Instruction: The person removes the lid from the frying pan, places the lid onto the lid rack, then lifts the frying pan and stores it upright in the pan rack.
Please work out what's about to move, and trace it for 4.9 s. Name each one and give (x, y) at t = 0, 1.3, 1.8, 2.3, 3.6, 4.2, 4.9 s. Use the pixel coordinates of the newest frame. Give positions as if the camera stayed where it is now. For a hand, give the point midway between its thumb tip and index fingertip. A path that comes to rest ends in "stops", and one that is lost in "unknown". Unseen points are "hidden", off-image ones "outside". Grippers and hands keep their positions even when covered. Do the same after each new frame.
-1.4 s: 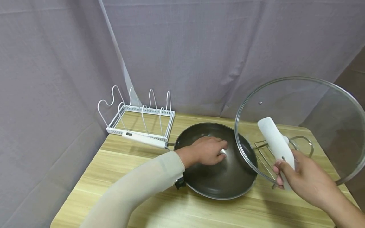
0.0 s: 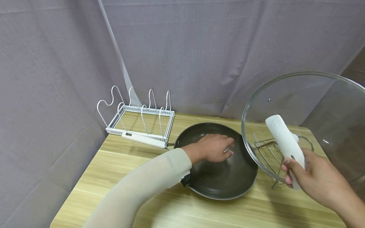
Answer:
glass lid with white handle: (309, 130) (312, 127) (316, 126) (319, 125) (325, 123) (329, 122) (334, 120)
left hand: (237, 149) (241, 149) (242, 149) (242, 149) (248, 149) (250, 148) (251, 148)
right hand: (290, 159) (295, 158) (300, 157) (303, 157) (310, 155) (315, 153) (318, 153)

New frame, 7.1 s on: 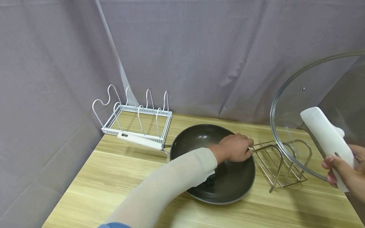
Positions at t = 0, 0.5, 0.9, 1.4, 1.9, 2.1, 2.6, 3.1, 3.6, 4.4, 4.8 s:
glass lid with white handle: (346, 121) (347, 122) (344, 125) (345, 125) (343, 125) (343, 126) (344, 127) (343, 128) (343, 129) stops
left hand: (256, 151) (260, 148) (262, 148) (265, 147) (265, 147) (266, 147) (265, 146) (268, 147) stops
right hand: (330, 155) (329, 157) (328, 158) (329, 159) (327, 160) (327, 160) (328, 162) stops

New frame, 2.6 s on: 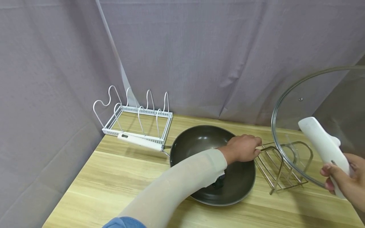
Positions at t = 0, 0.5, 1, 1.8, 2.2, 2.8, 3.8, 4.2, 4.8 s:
glass lid with white handle: (343, 130) (342, 131) (342, 132) (342, 133) (341, 135) (341, 135) (339, 138) (337, 139) (332, 139)

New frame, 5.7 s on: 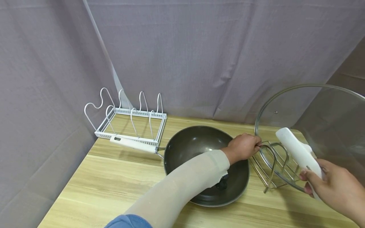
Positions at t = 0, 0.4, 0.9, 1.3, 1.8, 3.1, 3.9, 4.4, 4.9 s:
glass lid with white handle: (317, 140) (315, 141) (313, 140) (313, 141) (312, 142) (309, 143) (308, 143) (310, 145) (311, 145)
right hand: (309, 167) (308, 166) (305, 165) (303, 166) (302, 168) (297, 169) stops

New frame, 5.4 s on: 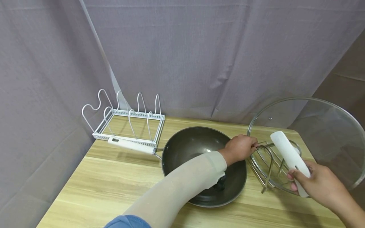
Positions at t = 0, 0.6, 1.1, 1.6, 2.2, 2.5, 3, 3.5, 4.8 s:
left hand: (261, 148) (262, 148) (261, 148) (261, 148) (261, 149) (262, 149) (263, 149) (257, 153) (198, 148)
right hand: (295, 169) (296, 169) (297, 167) (301, 166) (305, 163) (306, 161) (304, 158) (290, 159) (256, 162)

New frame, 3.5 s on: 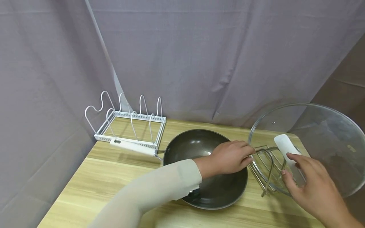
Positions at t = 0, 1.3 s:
left hand: (258, 156) (199, 150)
right hand: (290, 162) (257, 164)

